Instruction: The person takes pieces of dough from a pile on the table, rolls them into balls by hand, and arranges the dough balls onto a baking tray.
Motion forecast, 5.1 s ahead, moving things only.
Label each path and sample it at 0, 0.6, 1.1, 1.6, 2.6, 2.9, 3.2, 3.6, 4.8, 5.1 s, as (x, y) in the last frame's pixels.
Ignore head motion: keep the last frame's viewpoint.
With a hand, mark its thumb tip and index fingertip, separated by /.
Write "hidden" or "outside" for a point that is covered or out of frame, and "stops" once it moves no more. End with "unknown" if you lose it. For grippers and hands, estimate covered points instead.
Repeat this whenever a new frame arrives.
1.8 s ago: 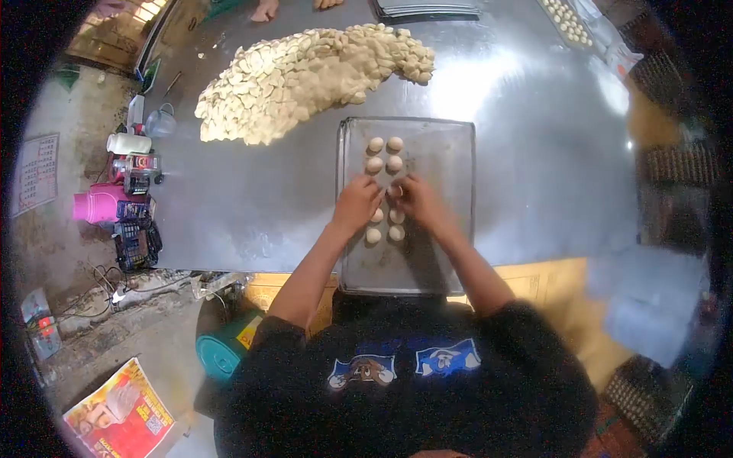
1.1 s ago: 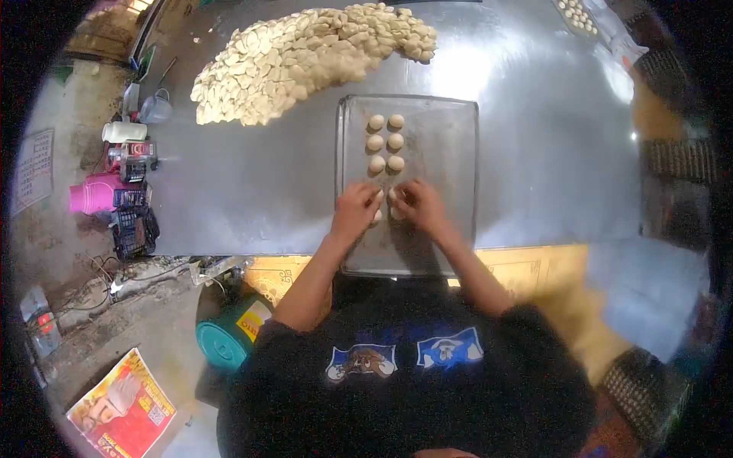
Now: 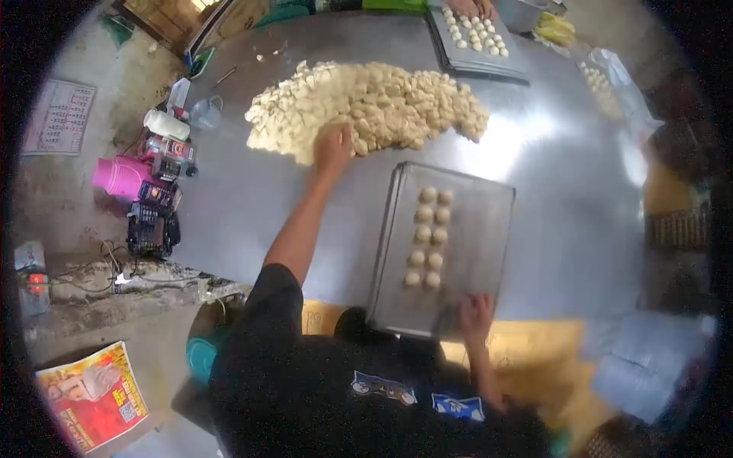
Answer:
round dough ball: (341, 137) (289, 202) (295, 270) (254, 235) (289, 276) (275, 251) (286, 233) (310, 249) (409, 298) (409, 298)
round dough ball: hidden hidden (332, 106) (351, 198) (361, 255) (345, 230) (321, 232) (359, 265) (428, 300) (428, 300)
left hand: (354, 130)/(348, 130) (282, 185)/(284, 185) (289, 261)/(279, 248) (259, 230)/(258, 222) (293, 259)/(287, 251) (286, 244)/(286, 236) (293, 227)/(288, 222) (320, 257)/(316, 247) (335, 112)/(332, 110) (326, 102)/(321, 97)
right hand: (462, 300)/(469, 295) (405, 227)/(410, 222) (324, 113)/(330, 110) (342, 206)/(341, 193) (349, 249)/(349, 236) (334, 235)/(333, 222) (317, 239)/(313, 228) (363, 275)/(362, 263) (465, 298)/(471, 294) (452, 291)/(457, 285)

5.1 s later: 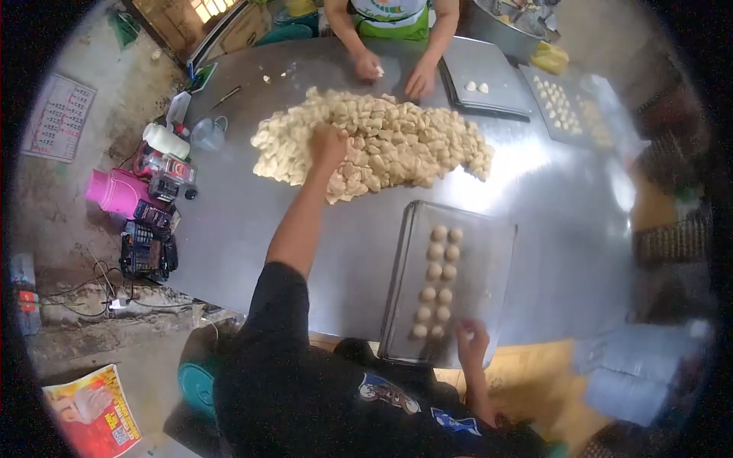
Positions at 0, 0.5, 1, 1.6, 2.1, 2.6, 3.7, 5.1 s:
round dough ball: (337, 137) (312, 295) (283, 287) (272, 275) (283, 302) (306, 310) (480, 238) (478, 240)
round dough ball: hidden (367, 153) (364, 258) (359, 243) (378, 274) (368, 292) (493, 239) (494, 241)
left hand: (342, 135)/(337, 130) (308, 280)/(318, 284) (276, 280)/(265, 268) (279, 272)/(278, 268) (292, 290)/(289, 281) (306, 296)/(302, 286) (492, 243)/(491, 234) unknown
right hand: (462, 324)/(467, 318) (354, 159)/(358, 140) (353, 251)/(351, 242) (346, 255)/(342, 245) (359, 281)/(355, 263) (351, 291)/(346, 277) (499, 242)/(503, 233) unknown

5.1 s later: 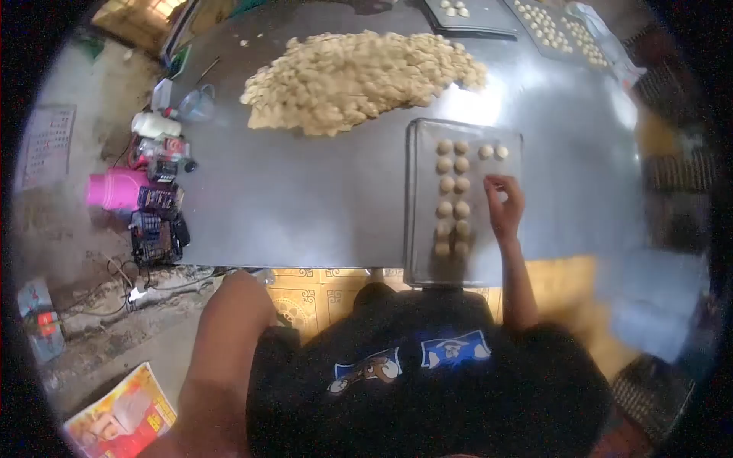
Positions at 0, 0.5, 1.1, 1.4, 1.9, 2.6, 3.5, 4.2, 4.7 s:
round dough ball: hidden hidden hidden hidden (305, 97) (282, 257) (308, 238) (288, 210) (474, 172)
round dough ball: hidden hidden hidden hidden hidden (396, 171) (369, 203) (352, 190) (501, 174)

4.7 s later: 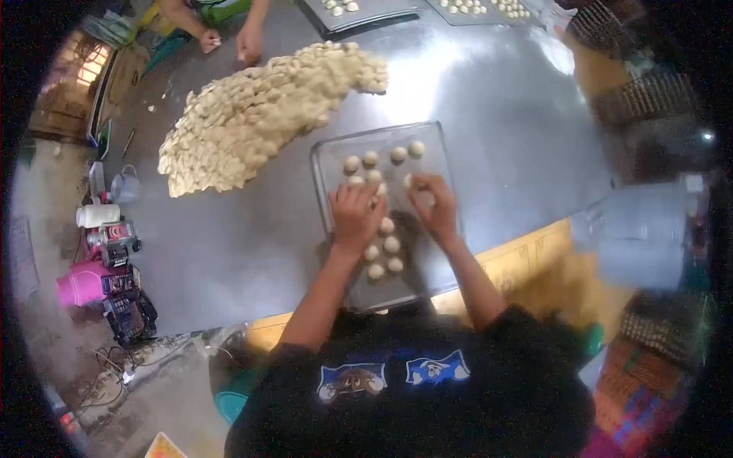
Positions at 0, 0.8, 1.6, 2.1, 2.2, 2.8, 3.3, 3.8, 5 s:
round dough ball: (379, 189) (404, 174) stops
round dough ball: (410, 182) (421, 170) stops
round dough ball: hidden hidden (235, 273) (235, 315) (241, 307) (230, 263) (232, 279) (234, 281) (410, 191)
round dough ball: hidden hidden (237, 166) (265, 196) (302, 225) (264, 221) (277, 229) (284, 238) (430, 184)
left hand: (382, 197)/(377, 188) (357, 167)/(348, 163) (232, 259)/(230, 276) (222, 307)/(219, 304) (230, 291)/(223, 288) (234, 262)/(233, 257) (226, 272)/(226, 270) (225, 272)/(211, 264) (403, 182)/(394, 177)
right hand: (412, 194)/(415, 181) (439, 177)/(439, 160) (233, 178)/(229, 163) (259, 201)/(262, 192) (293, 224)/(294, 212) (269, 238)/(257, 228) (272, 239)/(264, 231) (281, 242)/(277, 238) (434, 189)/(435, 175)

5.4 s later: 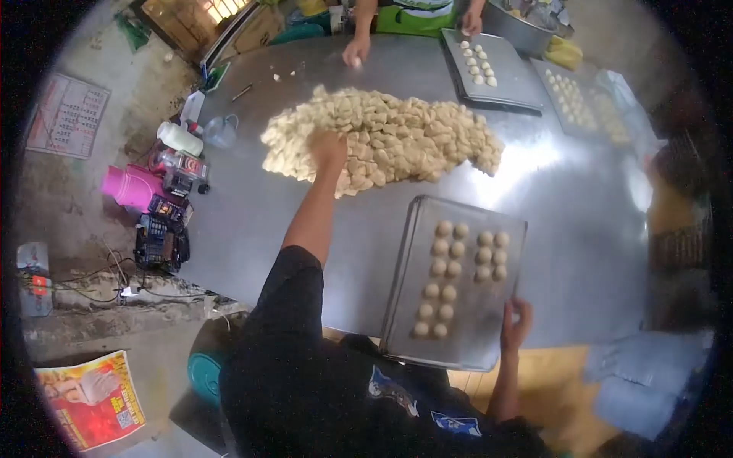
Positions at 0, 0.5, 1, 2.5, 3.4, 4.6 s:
round dough ball: (330, 142) (333, 309) (279, 298) (301, 264) (291, 262) (479, 295)
round dough ball: hidden (365, 164) (364, 194) (336, 258) (360, 280) (494, 296)
left hand: (343, 134)/(336, 136) (329, 293)/(332, 293) (284, 285)/(279, 278) (302, 259)/(300, 255) (300, 266)/(299, 260) (497, 269)/(493, 258)
right hand: (511, 301)/(516, 298) (359, 170)/(362, 164) (351, 197)/(354, 189) (338, 267)/(330, 254) (358, 285)/(357, 276) (502, 277)/(508, 272)

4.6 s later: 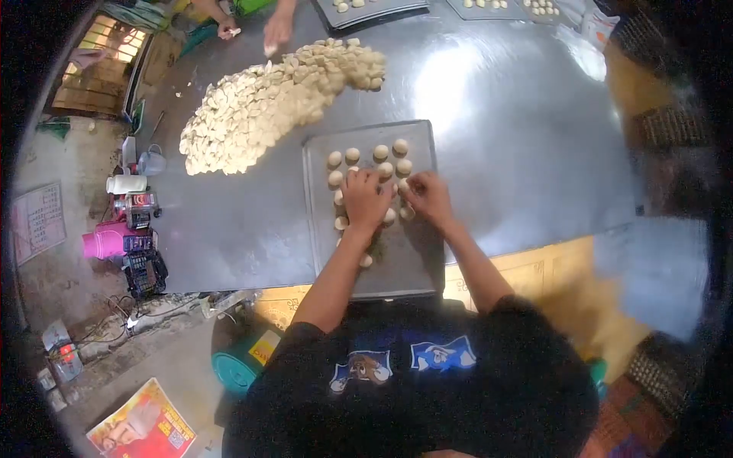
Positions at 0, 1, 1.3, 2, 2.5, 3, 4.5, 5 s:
small dough piece: hidden hidden hidden hidden (253, 99) (217, 180) (222, 232) (238, 272)
left hand: (395, 183)/(386, 173) (386, 161)/(382, 156) (385, 168)/(380, 162) (383, 198)/(374, 181) (264, 93)/(262, 92) (222, 172)/(223, 171) (227, 218)/(226, 217) (237, 254)/(230, 251)
right hand: (409, 189)/(415, 181) (405, 165)/(409, 154) (403, 169)/(408, 156) (407, 210)/(411, 193) (447, 241)/(454, 231) (284, 142)/(290, 135) (277, 206)/(281, 198) (277, 216)/(274, 204)

